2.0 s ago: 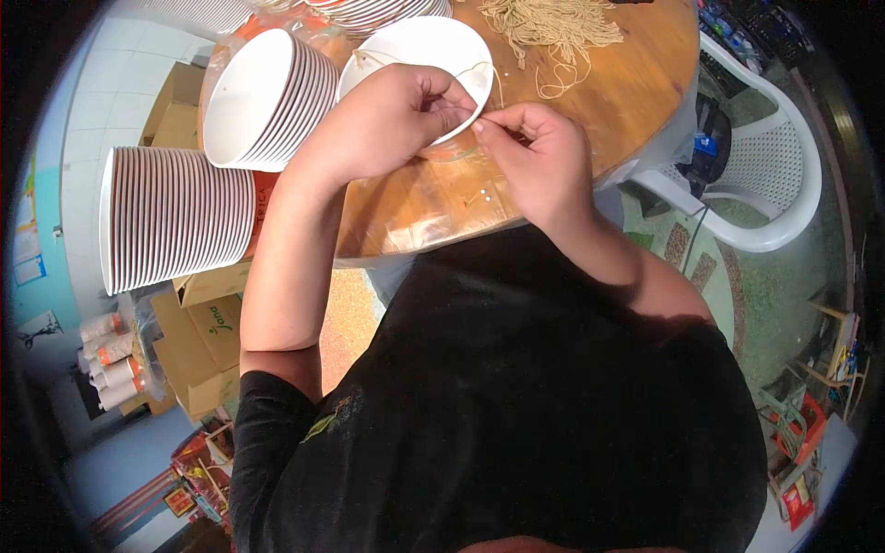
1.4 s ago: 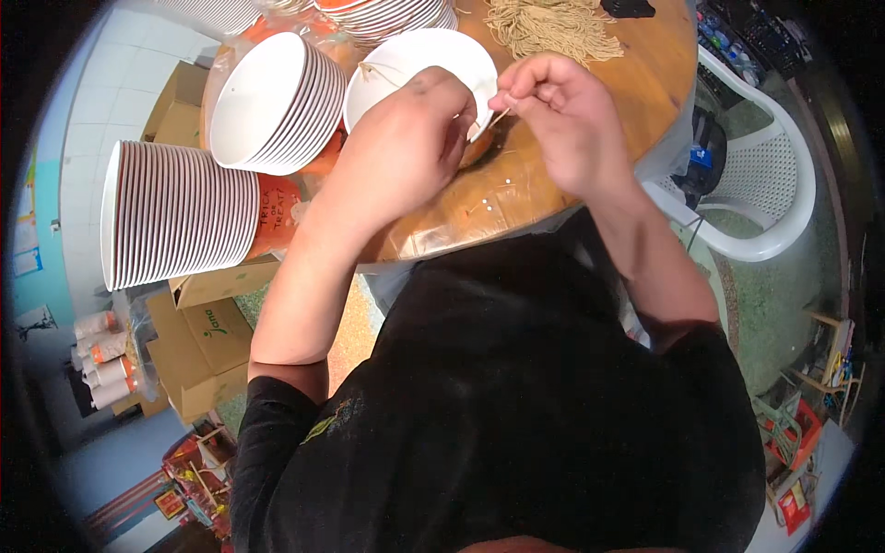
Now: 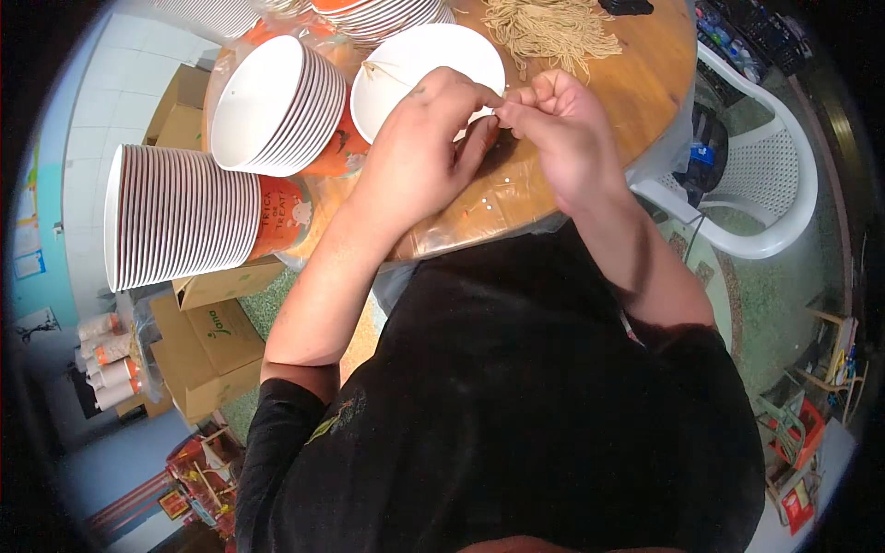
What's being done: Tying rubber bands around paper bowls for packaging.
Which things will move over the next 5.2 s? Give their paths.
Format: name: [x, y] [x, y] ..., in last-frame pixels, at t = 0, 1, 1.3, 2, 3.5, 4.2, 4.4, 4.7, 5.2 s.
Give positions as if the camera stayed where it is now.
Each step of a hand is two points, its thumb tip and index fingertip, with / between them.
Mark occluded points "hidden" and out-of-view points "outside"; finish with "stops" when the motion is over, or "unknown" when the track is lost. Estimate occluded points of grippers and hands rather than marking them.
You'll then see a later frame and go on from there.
tan handle string: [495, 108] [495, 113] [501, 122] [500, 120] [476, 109] [472, 107] [479, 116] [473, 110] [474, 110]
left hand: [495, 124]/[494, 101] [487, 138]/[489, 117] [490, 145]/[492, 124] [478, 115]/[478, 120] [469, 100]/[472, 83] stops
right hand: [504, 104]/[531, 97] [504, 120]/[511, 83] [508, 119]/[524, 86] [509, 131]/[524, 120] [508, 133]/[499, 125] [497, 117]/[486, 109] [499, 116]/[498, 105] [493, 122]/[490, 113] [493, 127]/[490, 120]

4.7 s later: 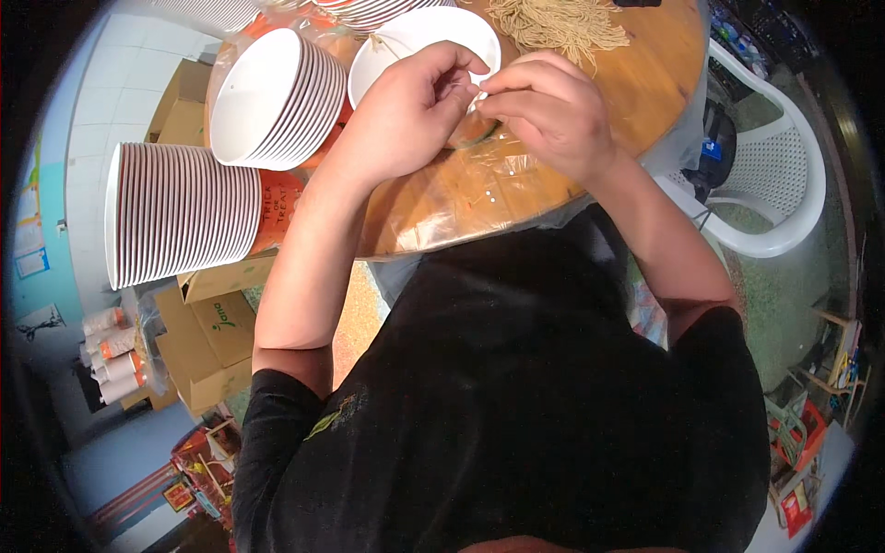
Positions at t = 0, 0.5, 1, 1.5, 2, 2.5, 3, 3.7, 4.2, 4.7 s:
left hand: [476, 86]/[479, 72] [472, 87]/[478, 76] [472, 86]/[477, 74] [463, 72]/[460, 57] [457, 93]/[448, 74] [466, 91]/[470, 58] [471, 80]/[469, 36] [463, 99]/[463, 63] [474, 103]/[475, 74] [477, 100]/[477, 67]
right hand: [496, 113]/[492, 104] [495, 118]/[493, 111] [489, 116]/[479, 102] [493, 90]/[484, 86] [486, 87]/[482, 83] [478, 98]/[472, 81] [480, 102]/[478, 76] [483, 101]/[485, 73] [492, 97]/[500, 79] [494, 95]/[500, 73]

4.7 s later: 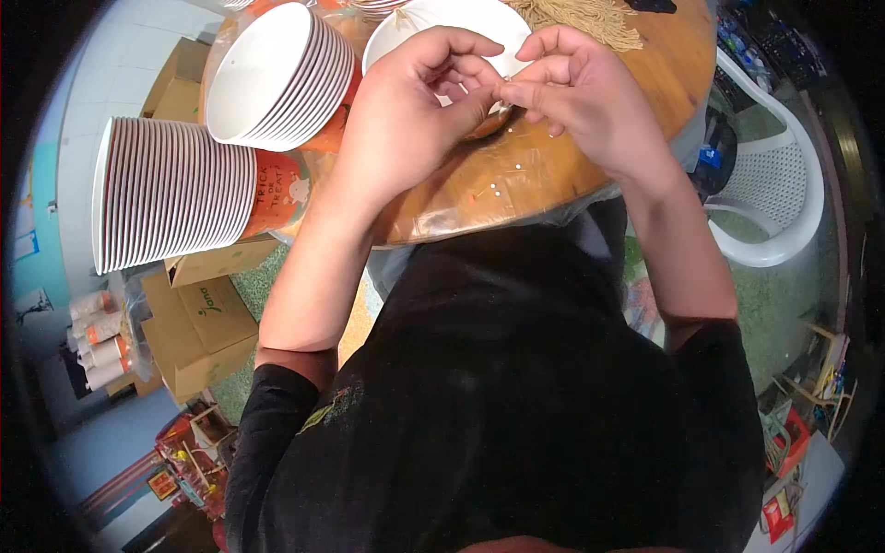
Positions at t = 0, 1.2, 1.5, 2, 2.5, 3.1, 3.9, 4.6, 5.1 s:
orange paper bucket with white inside: [447, 61] [447, 61] [448, 63] [447, 63] [451, 61] [452, 61] [458, 62] [549, 1] outside
tan handle string: [502, 86] [506, 78] [508, 84] [506, 82] [512, 81] [516, 80] [511, 93] [379, 48] outside
left hand: [494, 90]/[497, 56] [492, 90]/[489, 64] [500, 85]/[497, 62] [503, 83]/[498, 62] [503, 80]/[506, 58] [506, 79]/[508, 57] [505, 149]/[466, 134] [407, 66]/[365, 99] [478, 108]/[458, 64]
right hand: [512, 86]/[519, 65] [521, 77]/[536, 57] [526, 80]/[539, 71] [518, 79]/[533, 75] [519, 89]/[542, 95] [524, 90]/[552, 90] [563, 79]/[582, 64] [573, 71]/outside unknown

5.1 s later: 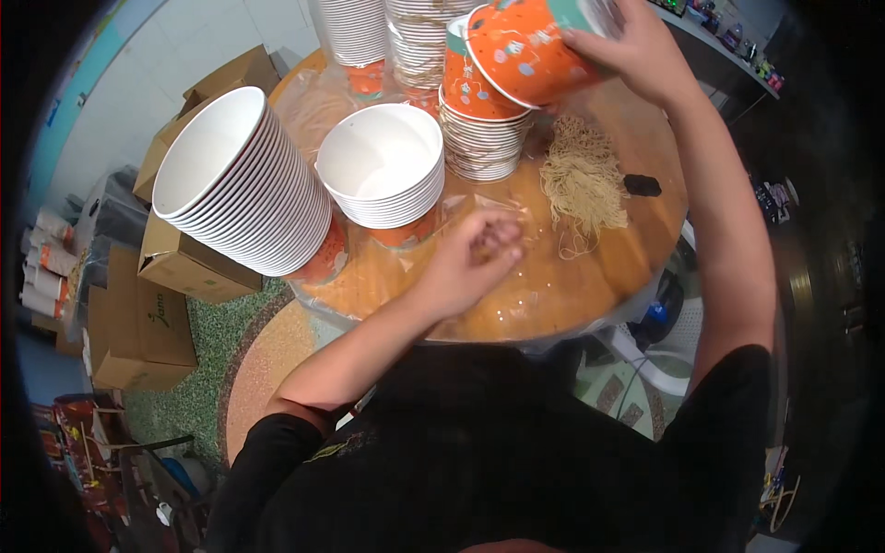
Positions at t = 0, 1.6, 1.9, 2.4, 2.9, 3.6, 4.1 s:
orange paper bucket with white inside: [536, 48] [490, 89] stops
orange paper bucket with white inside: [380, 153] [380, 153] [379, 156] [378, 134] [519, 203] [487, 211] [487, 214]
tan handle string: hidden hidden hidden hidden hidden [563, 246] [532, 277]
left hand: [518, 255]/[514, 220] [411, 234]/[384, 194] [408, 233]/[380, 199] [406, 225]/[379, 198] [397, 224]/[367, 198] [467, 275]/[489, 252] [501, 316]/[510, 298]
right hand: [571, 39]/outside [400, 194]/[397, 189] [394, 194]/[389, 191] [392, 174]/[383, 165] [544, 252]/[550, 245] [577, 253]/[580, 243] [553, 280]/[559, 278]

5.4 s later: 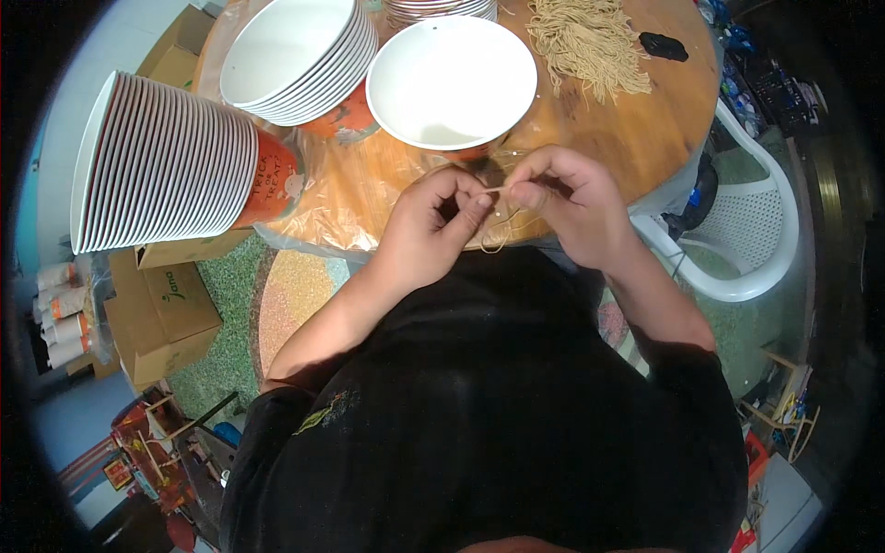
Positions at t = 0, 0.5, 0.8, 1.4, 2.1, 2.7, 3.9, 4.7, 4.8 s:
tan handle string: [496, 207] [495, 217] [524, 167] [544, 152] [544, 153] [550, 148] [507, 187] stops
left hand: [490, 208]/[485, 195] [422, 203]/[418, 201] [426, 207]/[427, 201] [456, 217]/[457, 198] [459, 217]/[456, 205] [460, 177]/[458, 132] [479, 132]/[478, 136] [486, 132]/[482, 128] [486, 132]/[482, 129]
right hand: [513, 195]/[511, 185] [563, 190]/[562, 181] [609, 95]/[615, 85] [460, 215]/[453, 203] [470, 215]/[464, 218] [491, 182]/[492, 186] [500, 155]/[490, 157] [495, 146]/[486, 151] [494, 145]/[485, 151]

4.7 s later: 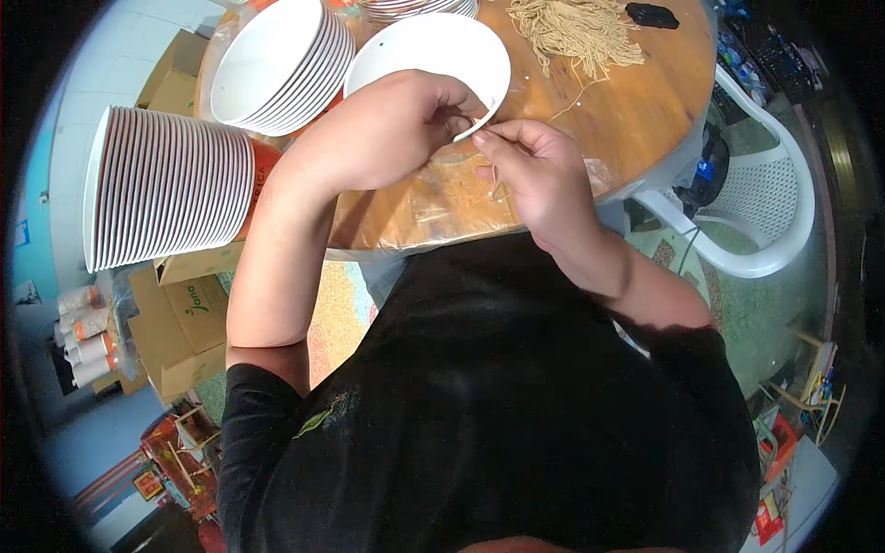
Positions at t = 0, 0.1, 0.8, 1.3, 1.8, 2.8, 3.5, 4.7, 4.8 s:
orange paper bucket with white inside: [429, 72] [430, 72] [428, 72] [425, 72] [433, 72] [441, 72] stops
tan handle string: [495, 173] [497, 172] [501, 167] [478, 136] [502, 102] [484, 102] [496, 97] [493, 111] [496, 108]
left hand: [469, 120]/[467, 117] [470, 120]/[468, 118] [469, 127]/[447, 130] [462, 107]/[457, 106] [467, 117]/[473, 111] [481, 113]/[479, 109] [472, 120]/[472, 113] [495, 134]/[487, 118] [495, 133]/[488, 121]
right hand: [481, 133]/[475, 140] [480, 132]/[474, 140] [478, 134]/[476, 139] [482, 144]/[478, 145] [515, 94]/[524, 89] [507, 88]/[492, 75] [509, 131]/[518, 119] [500, 119]/[494, 125] [504, 118]/[495, 123]

